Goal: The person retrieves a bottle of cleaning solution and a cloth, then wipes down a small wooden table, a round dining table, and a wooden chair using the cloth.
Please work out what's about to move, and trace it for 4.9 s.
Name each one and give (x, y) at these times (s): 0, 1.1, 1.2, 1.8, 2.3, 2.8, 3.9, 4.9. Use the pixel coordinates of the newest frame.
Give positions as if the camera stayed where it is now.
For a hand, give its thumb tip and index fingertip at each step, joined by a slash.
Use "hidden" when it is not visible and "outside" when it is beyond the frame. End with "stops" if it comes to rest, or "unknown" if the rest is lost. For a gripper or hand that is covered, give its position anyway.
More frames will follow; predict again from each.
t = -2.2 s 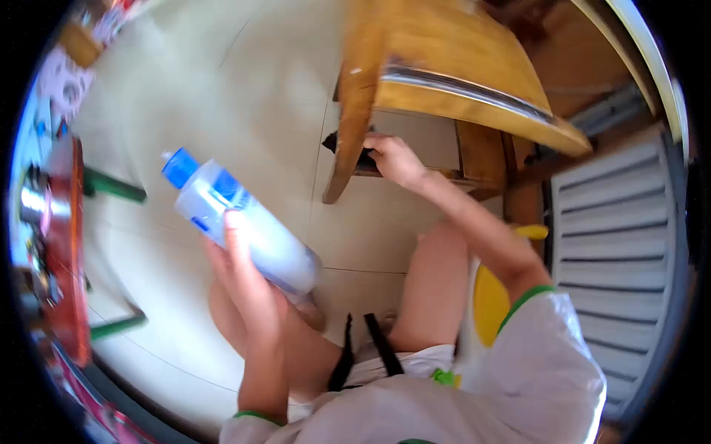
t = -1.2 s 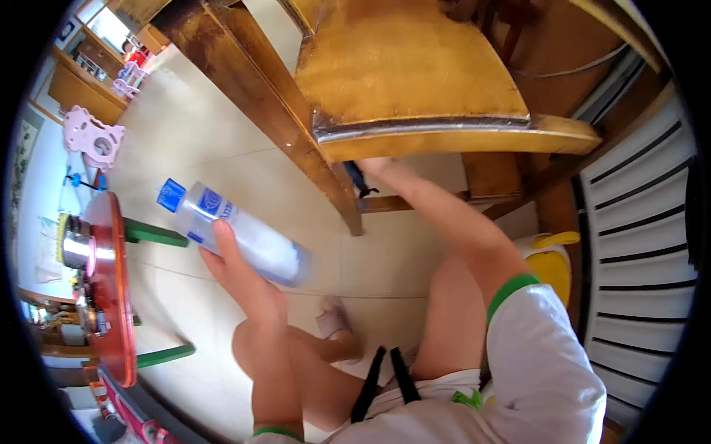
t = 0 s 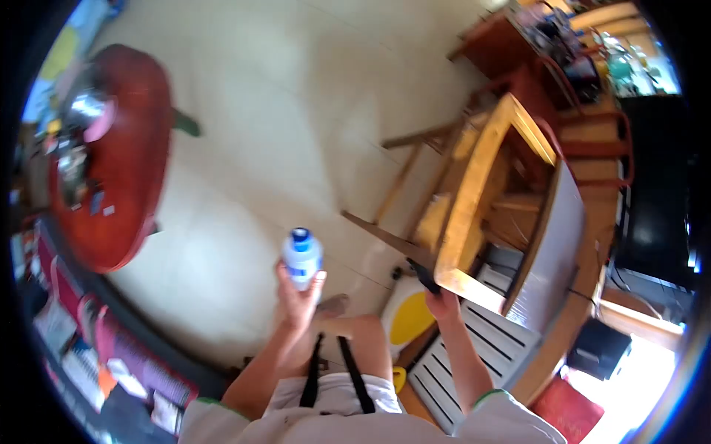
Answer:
white squeeze bottle with blue cap: (301, 259) (90, 209) (75, 190) (128, 133) (141, 177) (136, 174) (137, 149) (118, 58)
black cleaning cloth: (424, 276) (295, 189) (240, 129) (156, 70) (152, 80) (140, 149) (138, 93) (106, 71)
left hand: (321, 274)/(287, 255) (102, 231)/(85, 219) (83, 204)/(73, 202) (129, 122)/(131, 149) (137, 162)/(144, 186) (139, 164)/(135, 187) (139, 139)/(135, 161) (112, 51)/(123, 64)
right hand: (444, 279)/(441, 269) (302, 190)/(308, 171) (247, 128)/(254, 114) (158, 64)/(161, 63) (151, 75)/(155, 75) (147, 163)/(138, 163) (146, 94)/(136, 97) (142, 82)/(137, 78)

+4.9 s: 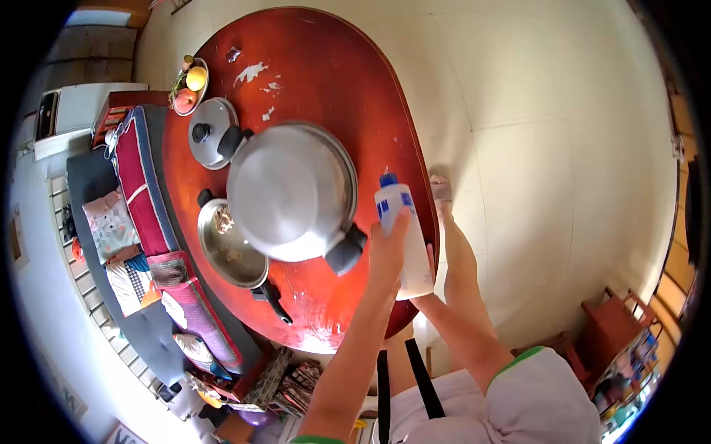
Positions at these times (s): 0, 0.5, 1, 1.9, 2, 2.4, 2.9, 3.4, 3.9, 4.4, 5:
white squeeze bottle with blue cap: (403, 238) (326, 95) (411, 240) (368, 376) (357, 379) (341, 380) (321, 339) (315, 283) (307, 297) (299, 299) (299, 299)
black cleaning cloth: (348, 127) (326, 56) (391, 177) (291, 276) (291, 288) (397, 287) (386, 308) (391, 263) (377, 298) (309, 302) (296, 318)
small black rectangular case: (262, 295) (262, 295) (262, 295) (262, 295) (262, 295) (262, 295) (262, 295) (262, 295) (262, 295) (262, 295) (250, 306)
left hand: (402, 209)/(399, 220) (304, 65)/(315, 88) (427, 253)/(391, 245) (378, 376)/(356, 376) (362, 375)/(346, 375) (342, 376)/(332, 373) (328, 332)/(312, 336) (325, 280)/(287, 287) (320, 303)/(287, 298) (284, 324)/(264, 312) (258, 309)/(244, 305)
right hand: (403, 265)/(401, 249) (333, 44)/(323, 33) (399, 203)/(377, 183) (290, 284)/(277, 274) (292, 299)/(278, 291) (409, 292)/(394, 293) (391, 324)/(383, 327) (390, 283)/(380, 267) (363, 311)/(351, 296) (309, 310)/(293, 298) (304, 323)/(290, 317)

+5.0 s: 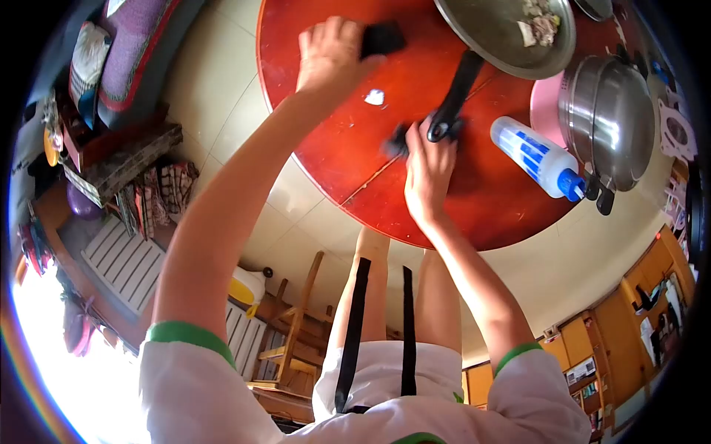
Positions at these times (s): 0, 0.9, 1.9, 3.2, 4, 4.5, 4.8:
black cleaning cloth: (420, 138) (368, 156) (523, 238) (413, 241) (369, 247) (415, 291) (405, 315)
small black rectangular case: (379, 40) (338, 233) (464, 195) (391, 223) (346, 364) (329, 426) (341, 416)
left hand: (379, 58)/(361, 26) (354, 235)/(328, 235) (459, 212)/(454, 180) (371, 230)/(383, 230) (346, 376)/(354, 361) (337, 428)/(336, 422) (348, 416)/(347, 412)
right hand: (416, 153)/(414, 127) (370, 178)/(350, 160) (519, 236)/(525, 240) (432, 231)/(429, 225) (369, 257)/(367, 250) (421, 286)/(412, 282) (412, 319)/(403, 311)

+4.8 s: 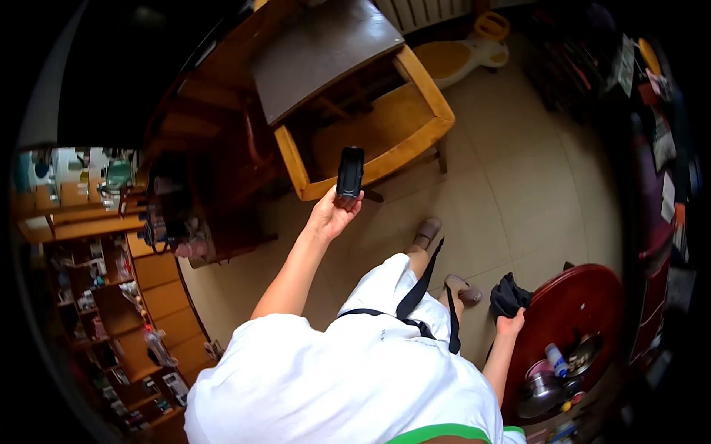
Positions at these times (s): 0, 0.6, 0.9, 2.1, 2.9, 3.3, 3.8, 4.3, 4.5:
white squeeze bottle with blue cap: (557, 360) (557, 360) (557, 360) (558, 352) (518, 438) (505, 417) (507, 421) (514, 438) (513, 441)
black cleaning cloth: (510, 296) (513, 300) (496, 324) (411, 421) outside outside outside (526, 417) (526, 417)
small black rectangular case: (350, 175) (301, 85) (301, 79) hidden hidden hidden hidden hidden hidden
small shiny wrapped snack: hidden hidden hidden (548, 411) (548, 411) (548, 411) (548, 411) (548, 404) (561, 404)
left hand: (336, 183)/(348, 185) (287, 96)/(305, 90) (310, 89)/(322, 92) (554, 360)/(569, 342) (529, 440)/(535, 430) (514, 421)/(508, 416) (520, 419)/(515, 411) (521, 435)/(521, 428) (520, 438)/(519, 431)
right hand: (523, 307)/(516, 296) (531, 308)/(526, 296) (512, 335)/(514, 324) (406, 442)/(416, 437) outside outside outside (545, 407)/(552, 407) (561, 409)/(565, 409)

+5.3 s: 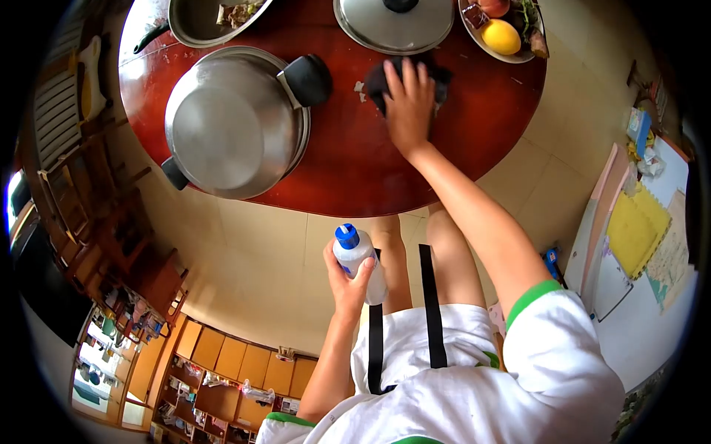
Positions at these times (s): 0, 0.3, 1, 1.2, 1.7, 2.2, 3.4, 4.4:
white squeeze bottle with blue cap: (359, 263) (349, 265) (342, 275) (340, 268) (390, 235) (380, 171) (375, 180) (375, 180)
black cleaning cloth: (408, 84) (365, 179) (338, 156) (327, 174) (529, 102) (508, 133) (543, 67) (519, 18)
small shiny wrapped snack: (475, 16) (475, 16) (475, 16) (475, 16) (475, 16) (475, 16) (458, 41) (402, 164)
bowl of fruit: (503, 24) (503, 24) (503, 24) (503, 24) (503, 24) (503, 24) (500, 42) (439, 146)
left hand: (373, 257)/(343, 236) (363, 262)/(332, 242) (353, 276)/(317, 254) (348, 268)/(314, 247) (409, 241)/(367, 211) (396, 185)/(361, 159) (486, 72)/(477, 62) (425, 202)/(415, 199)
right hand: (391, 93)/(389, 63) (377, 192)/(352, 184) (322, 194)/(312, 177) (342, 193)/(327, 187) (511, 111)/(525, 102) (481, 131)/(499, 115) (521, 81)/(533, 60) (498, 43)/(500, 19)

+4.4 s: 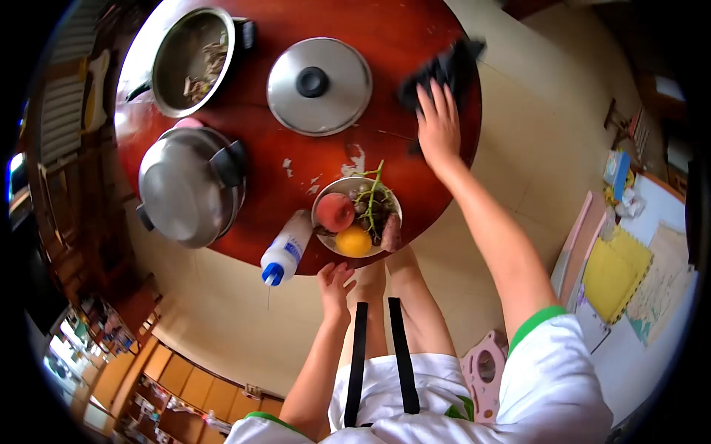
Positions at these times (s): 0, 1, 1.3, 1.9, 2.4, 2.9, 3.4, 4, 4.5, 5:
white squeeze bottle with blue cap: (288, 246) (288, 246) (288, 246) (288, 246) (288, 246) (286, 250) (263, 259) outside outside (445, 56)
black cleaning cloth: (441, 82) (374, 30) (336, 24) (399, 85) (280, 176) (326, 137) (384, 110) outside outside outside
dish with steel lid and black knob: (319, 87) (311, 86) (278, 86) stops
left hand: (340, 268)/(335, 264) (332, 92)/(316, 127) (295, 92)/(287, 114) (346, 143)/(325, 149) (313, 257)/(287, 298) (288, 239)/(266, 257) (270, 245)/(226, 262) outside outside (408, 8)/(411, 52)
right hand: (419, 112)/(419, 88) (376, 50)/(350, 42) (336, 43)/(312, 39) (430, 111)/(397, 113) (285, 192)/(261, 205) (348, 141)/(316, 144) (400, 134)/(366, 139) outside (439, 9)/(406, 6) outside

